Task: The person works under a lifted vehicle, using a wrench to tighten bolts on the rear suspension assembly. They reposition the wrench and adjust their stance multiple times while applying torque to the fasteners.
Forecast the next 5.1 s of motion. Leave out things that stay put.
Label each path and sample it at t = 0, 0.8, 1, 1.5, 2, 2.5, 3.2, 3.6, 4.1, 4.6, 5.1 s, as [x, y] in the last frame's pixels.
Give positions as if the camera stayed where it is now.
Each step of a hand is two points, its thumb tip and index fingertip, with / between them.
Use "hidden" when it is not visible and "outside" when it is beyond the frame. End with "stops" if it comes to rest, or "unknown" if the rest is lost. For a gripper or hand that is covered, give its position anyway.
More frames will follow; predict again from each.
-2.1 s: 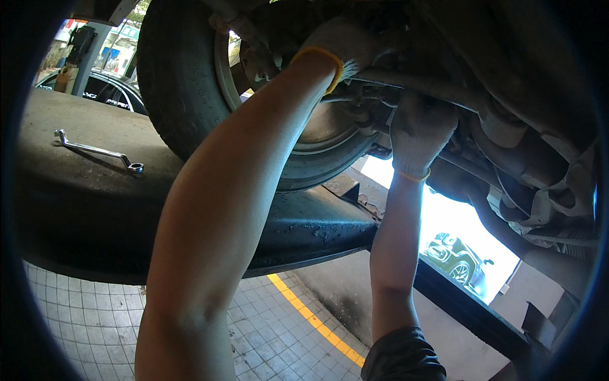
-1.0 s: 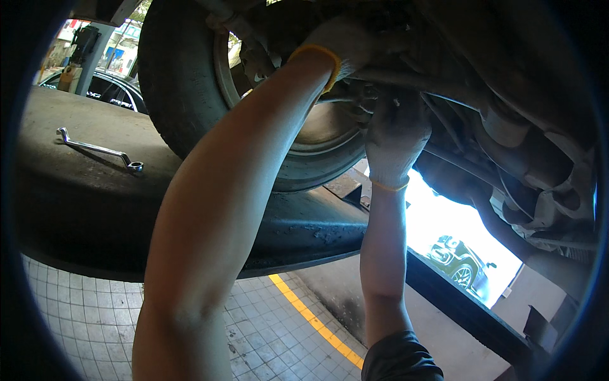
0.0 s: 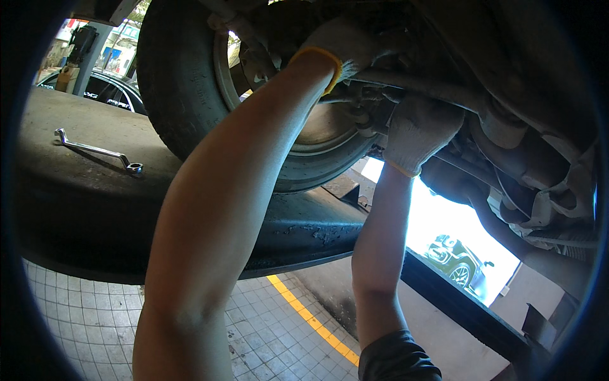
dark metal wrench: [415, 88] [409, 87] [410, 86] [405, 83] [409, 85] [377, 78] [399, 83] [417, 91] [416, 91] [412, 94] [387, 84]
left hand: [377, 45]/[385, 33] [370, 42]/[375, 29] [372, 40]/[378, 25] [360, 47]/[350, 50] [359, 47]/[349, 50] [373, 42]/[375, 32] [370, 38]/[365, 34] [372, 40]/[365, 40] [359, 60]/[350, 60] [364, 60]/[353, 61] [374, 49]/[380, 42]
right hand: [418, 78]/[420, 89] [411, 66]/[420, 76] [417, 66]/[423, 78] [410, 61]/[427, 65] [413, 70]/[420, 71] [345, 80]/[359, 70] [377, 100]/[381, 86] [411, 98]/[423, 88] [418, 89]/[420, 92] [400, 91]/[410, 96] [363, 103]/[366, 98]

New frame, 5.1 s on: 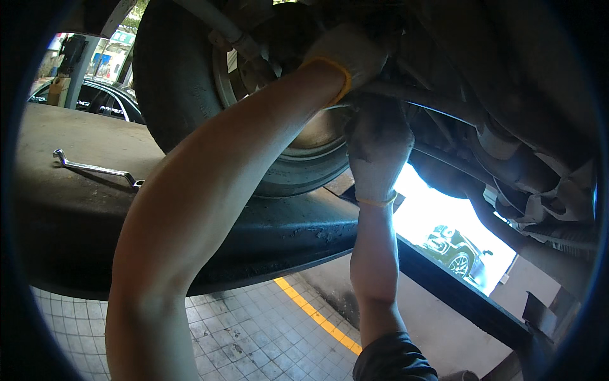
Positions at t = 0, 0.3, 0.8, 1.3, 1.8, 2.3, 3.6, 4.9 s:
dark metal wrench: [386, 90] [411, 97] [416, 99] [419, 101] [415, 98] [384, 90] [413, 97] [394, 92]
left hand: [371, 52]/[376, 44] [372, 52]/[373, 49] [368, 57]/[367, 58] [366, 59]/[368, 59] [368, 58]/[368, 56] [373, 53]/[374, 50] [365, 55]/[360, 56] [377, 55]/[376, 49]
right hand: [363, 109]/[365, 104] [399, 102]/[405, 98] [413, 97]/[424, 92] [427, 100]/[434, 100] [408, 85]/[424, 88] [357, 105]/[361, 103] [398, 101]/[420, 97] [373, 117]/[377, 100]

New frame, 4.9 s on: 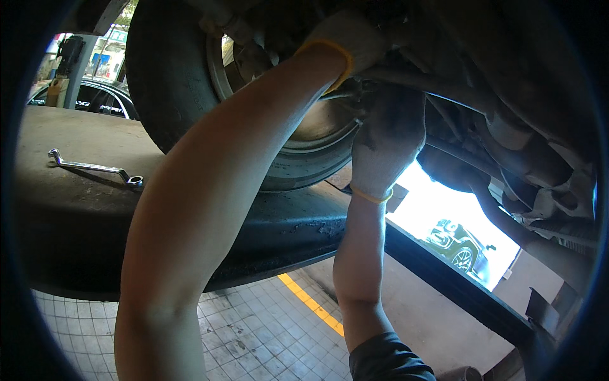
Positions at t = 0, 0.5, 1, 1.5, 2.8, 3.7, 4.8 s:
dark metal wrench: [397, 81] [397, 83] [421, 93] [422, 87] [412, 85] [388, 80] [414, 86]
right hand: [376, 106]/[379, 89] [381, 95]/[393, 77] [431, 104]/[440, 94] [417, 69]/[431, 77] [404, 83]/[423, 80] [361, 95]/[369, 84] [415, 79]/[430, 78]

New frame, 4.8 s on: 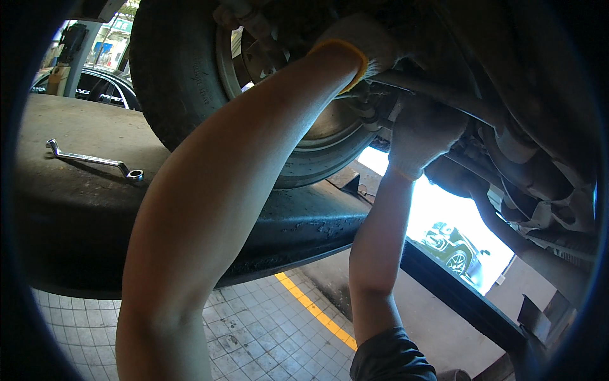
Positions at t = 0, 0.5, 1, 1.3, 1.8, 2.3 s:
dark metal wrench: [423, 91] [426, 92] [398, 82] [420, 87] [432, 95] [430, 92]
left hand: [372, 53]/[378, 48] [374, 52]/[365, 52] [386, 47]/[379, 47] [381, 45]/[375, 46] [385, 43]/[380, 43] [378, 47]/[373, 45]
right hand: [425, 85]/[439, 84] [424, 79]/[445, 76] [365, 91]/[384, 81] [403, 93]/[426, 84] [430, 90]/[441, 88] [415, 90]/[436, 82]

